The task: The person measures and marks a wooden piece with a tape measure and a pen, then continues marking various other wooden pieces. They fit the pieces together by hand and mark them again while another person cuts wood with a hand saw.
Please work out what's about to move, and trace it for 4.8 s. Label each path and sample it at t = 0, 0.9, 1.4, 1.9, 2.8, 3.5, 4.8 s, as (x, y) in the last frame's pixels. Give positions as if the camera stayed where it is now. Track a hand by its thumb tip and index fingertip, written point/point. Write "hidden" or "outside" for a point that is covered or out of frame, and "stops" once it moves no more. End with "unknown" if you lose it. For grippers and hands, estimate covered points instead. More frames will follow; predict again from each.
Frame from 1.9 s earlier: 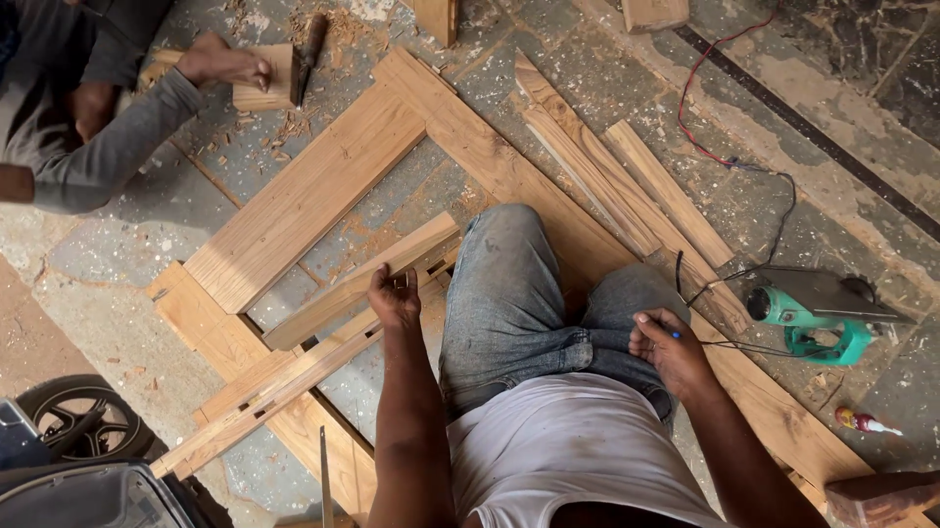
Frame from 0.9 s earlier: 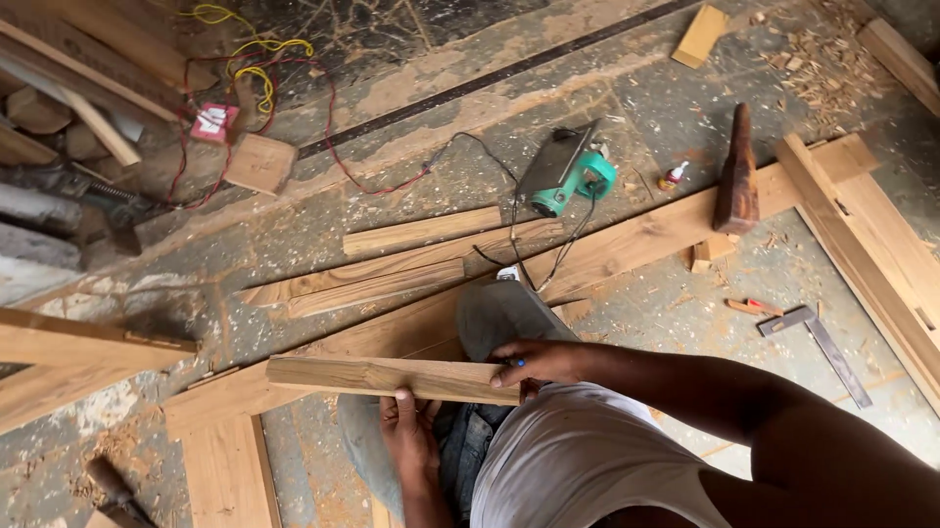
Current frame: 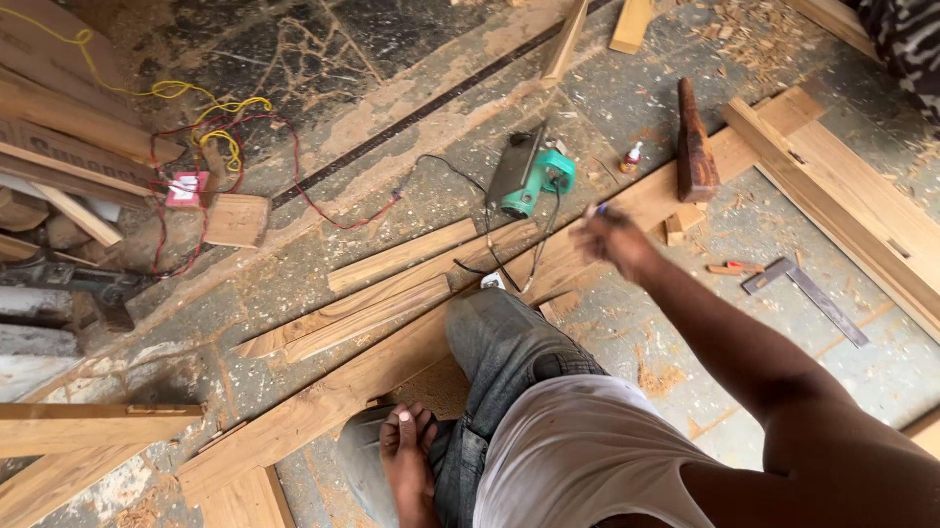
black pen with blue cap: (596, 211) (620, 425) (641, 457) (661, 384) (680, 396) hidden (596, 316)
left hand: (403, 414)/(406, 405) (450, 365)/(453, 360) (461, 384)/(458, 372) (425, 460)/(414, 454) (376, 403)/(363, 407) (417, 522)/(400, 527) outside
right hand: (589, 211)/(582, 218) (608, 415)/(610, 419) (634, 447)/(642, 451) (646, 383)/(670, 376) (627, 397)/(620, 374) (596, 328)/(588, 324) (563, 322)/(561, 320)

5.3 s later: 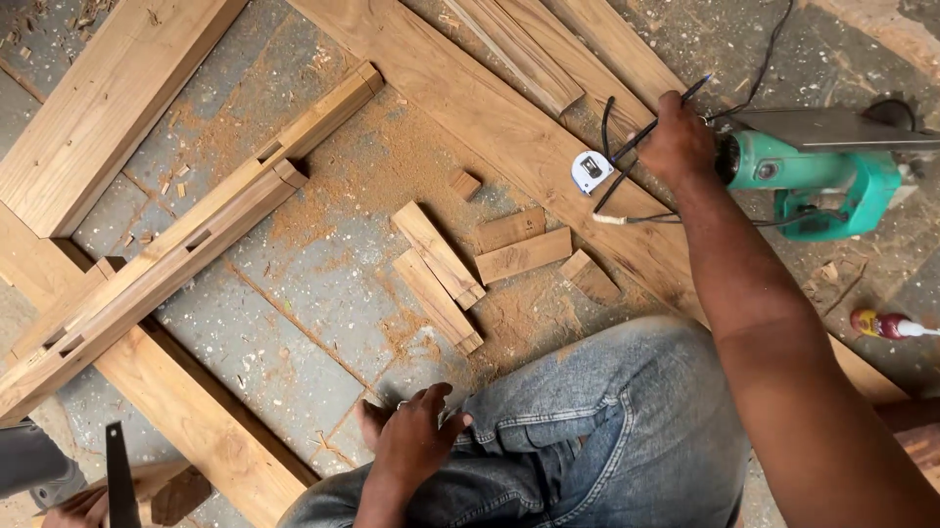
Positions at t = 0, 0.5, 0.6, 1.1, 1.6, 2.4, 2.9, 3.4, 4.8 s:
black pen with blue cap: (661, 117) (686, 104) (692, 99) (718, 45) (600, 99) (613, 53) (618, 50) (639, 263) (570, 352)
pale wooden batten: (629, 47) (635, 52) (632, 51) (628, 35) (580, 50) stops
dark-grained wooden batten: (517, 47) (517, 47) (517, 47) (517, 47) (517, 47) (548, 55) (530, 51) (425, 221) (350, 365)
left hand: (468, 416)/(448, 389) (472, 419)/(451, 390) (473, 422)/(453, 391) (469, 422)/(450, 391) (477, 424)/(458, 393) (479, 427)/(457, 394) (480, 425)/(458, 388) (428, 372)/(429, 349) (296, 356)/(316, 333)
right hand: (649, 143)/(669, 104) (672, 122)/(698, 100) (673, 126)/(704, 80) (699, 64)/(672, 80) (604, 131)/(600, 95) (588, 75)/(604, 60) (585, 49)/(557, 69) (594, 265)/(563, 257) (548, 383)/(566, 351)

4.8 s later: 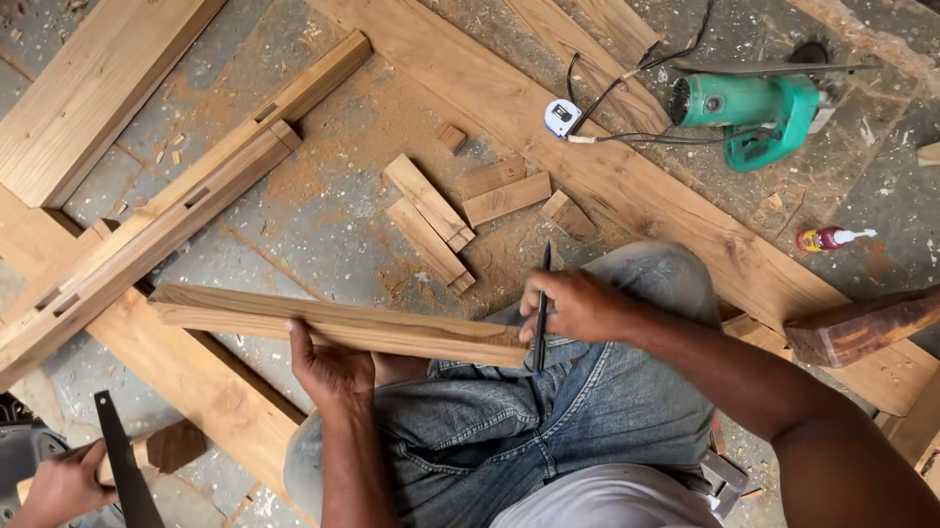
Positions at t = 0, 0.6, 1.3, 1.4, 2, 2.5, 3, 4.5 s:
black pen with blue cap: (542, 308) (656, 63) (610, 181) (591, 231) (506, 359) (529, 337) (532, 323) (526, 340)
pale wooden batten: (623, 26) (591, 8) (417, 73) (385, 153) (403, 362) (411, 366) (427, 352) (395, 381)
dark-grained wooden batten: (341, 326) (350, 328) (339, 348) (335, 383) (335, 428) (317, 458) (354, 450) (365, 412)
left hand: (286, 324)/(305, 305) (281, 322)/(317, 306) (292, 321)/(317, 307) (287, 334)/(332, 321) (284, 366)/(332, 338) (273, 381)/(325, 337) (344, 326)/(368, 311) (350, 324)/(364, 315)
right hand: (524, 337)/(538, 307) (638, 72)/(662, 49) (569, 174)/(545, 143) (575, 241)/(516, 215) (531, 337)/(465, 371) (532, 333)/(477, 365) (533, 323)/(493, 348) (507, 364)/(477, 369)

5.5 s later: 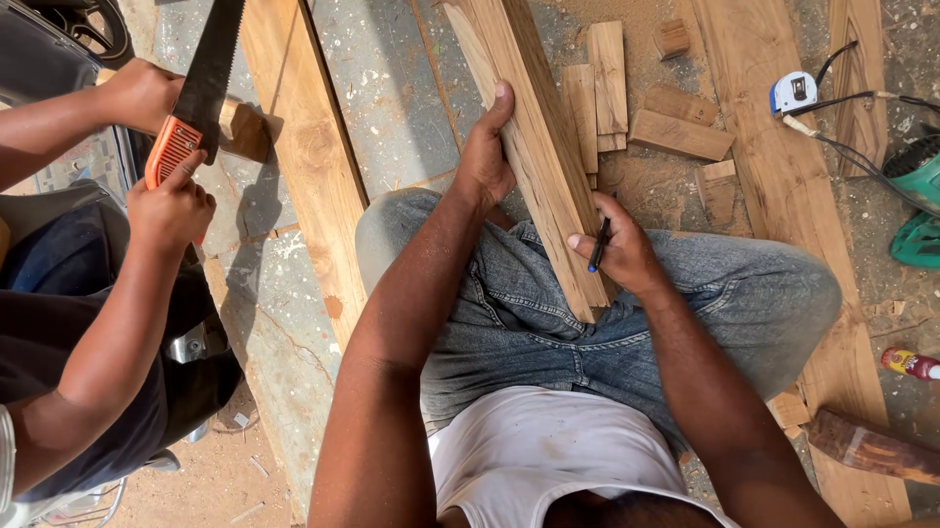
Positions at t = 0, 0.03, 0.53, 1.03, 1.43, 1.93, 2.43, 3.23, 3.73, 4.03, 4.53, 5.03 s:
black pen with blue cap: (599, 245) (598, 241) (600, 236) (604, 237) (602, 235) (591, 231) (594, 230) (806, 140) (721, 155) (610, 151) (650, 141) (607, 148)
pale wooden batten: (552, 147) (551, 149) (549, 160) (510, 175) (536, 139) (597, 87) (626, 85) (798, 43) (793, 59) stops
dark-grained wooden batten: (526, 154) (525, 154) (526, 163) (532, 167) (525, 163) (512, 156) (517, 152) (534, 142) (538, 153) (548, 156) (552, 159) (547, 178)
short wooden block with tenon: (580, 117) (580, 117) (580, 117) (580, 117) (580, 117) (580, 117) (580, 117) (580, 117) (580, 117) (580, 117) (596, 96) (567, 83)
left hand: (499, 87)/(528, 93) (499, 89)/(527, 96) (498, 90)/(527, 96) (507, 97)/(539, 103) (501, 94)/(538, 101) (489, 86)/(514, 93) (499, 86)/(515, 96) (508, 87)/(530, 103) (532, 113)/(531, 99) (544, 118)/(532, 87) (565, 124)/(510, 85) (546, 111)/(537, 93)
right hand: (571, 237)/(581, 194) (570, 237)/(582, 194) (563, 248)/(592, 190) (565, 251)/(587, 194) (567, 247)/(593, 191) (562, 239)/(590, 186) (562, 239)/(584, 194) (770, 152)/(818, 130) (688, 156)/(724, 136) (576, 167)/(611, 141) (623, 143)/(612, 122) (566, 163)/(601, 121)

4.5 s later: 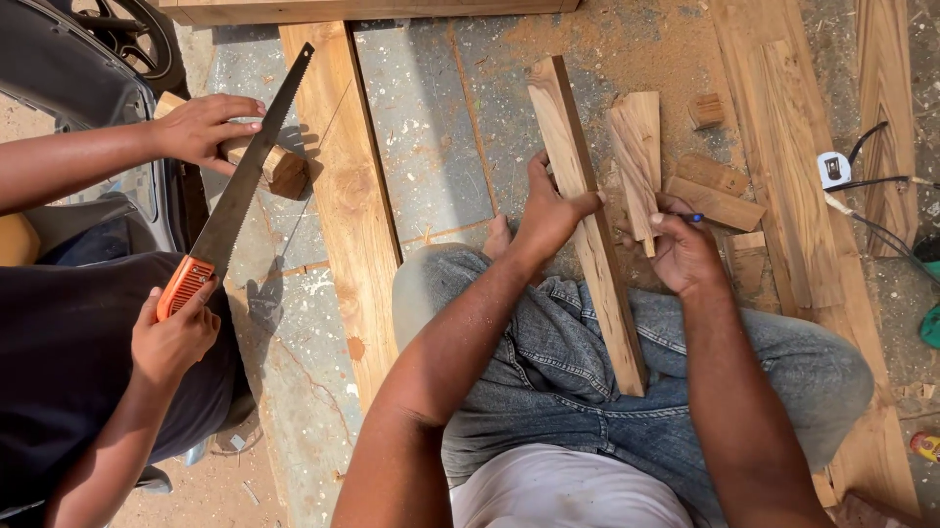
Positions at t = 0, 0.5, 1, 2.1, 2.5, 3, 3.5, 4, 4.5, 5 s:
black pen with blue cap: (681, 219) (643, 223) (639, 206) (632, 202) (630, 203) (624, 204) (616, 221) (623, 222) (625, 229) (628, 233)
dark-grained wooden batten: (587, 226) (582, 244) (571, 226) (574, 216) (566, 216) (571, 216) (570, 227) (571, 232) stops
short wooden block with tenon: (634, 173) (609, 162) (591, 150) (597, 163) (586, 139) (581, 138) (582, 148) (589, 146) (590, 149) (591, 154)
left hand: (605, 196)/(553, 153) (589, 185)/(580, 164) (585, 175)/(574, 158) (575, 159)/(577, 145) (571, 158)/(571, 144) (570, 158)/(571, 143) (563, 153)/(565, 151) (567, 158)/(570, 151) stops
right hand: (655, 218)/(646, 196) (602, 232)/(638, 198) (612, 215)/(633, 177) (589, 221)/(630, 166) (586, 220)/(629, 166) (587, 222)/(627, 164) (591, 226)/(619, 178) (592, 227)/(615, 179) (597, 230)/(625, 182) (596, 230)/(620, 185)

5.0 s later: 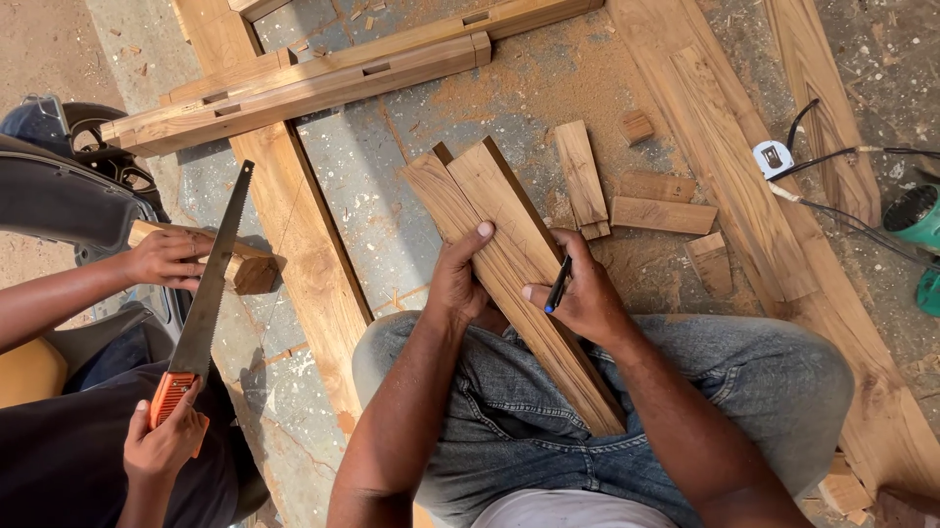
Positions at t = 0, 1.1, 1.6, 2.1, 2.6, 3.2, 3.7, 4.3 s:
black pen with blue cap: (560, 283) (566, 282) (569, 278) (573, 283) (572, 276) (531, 128) (583, 240) (581, 233)
short wooden block with tenon: (508, 213) (510, 214) (510, 209) (511, 207) (510, 204) (521, 219) (509, 193) (507, 194)
right hand: (525, 288)/(544, 235) (527, 292)/(541, 239) (528, 289)/(540, 240) (530, 287)/(541, 240) (527, 283)/(535, 235) (485, 137)/(518, 103) (537, 254)/(535, 221) (535, 262)/(529, 221)

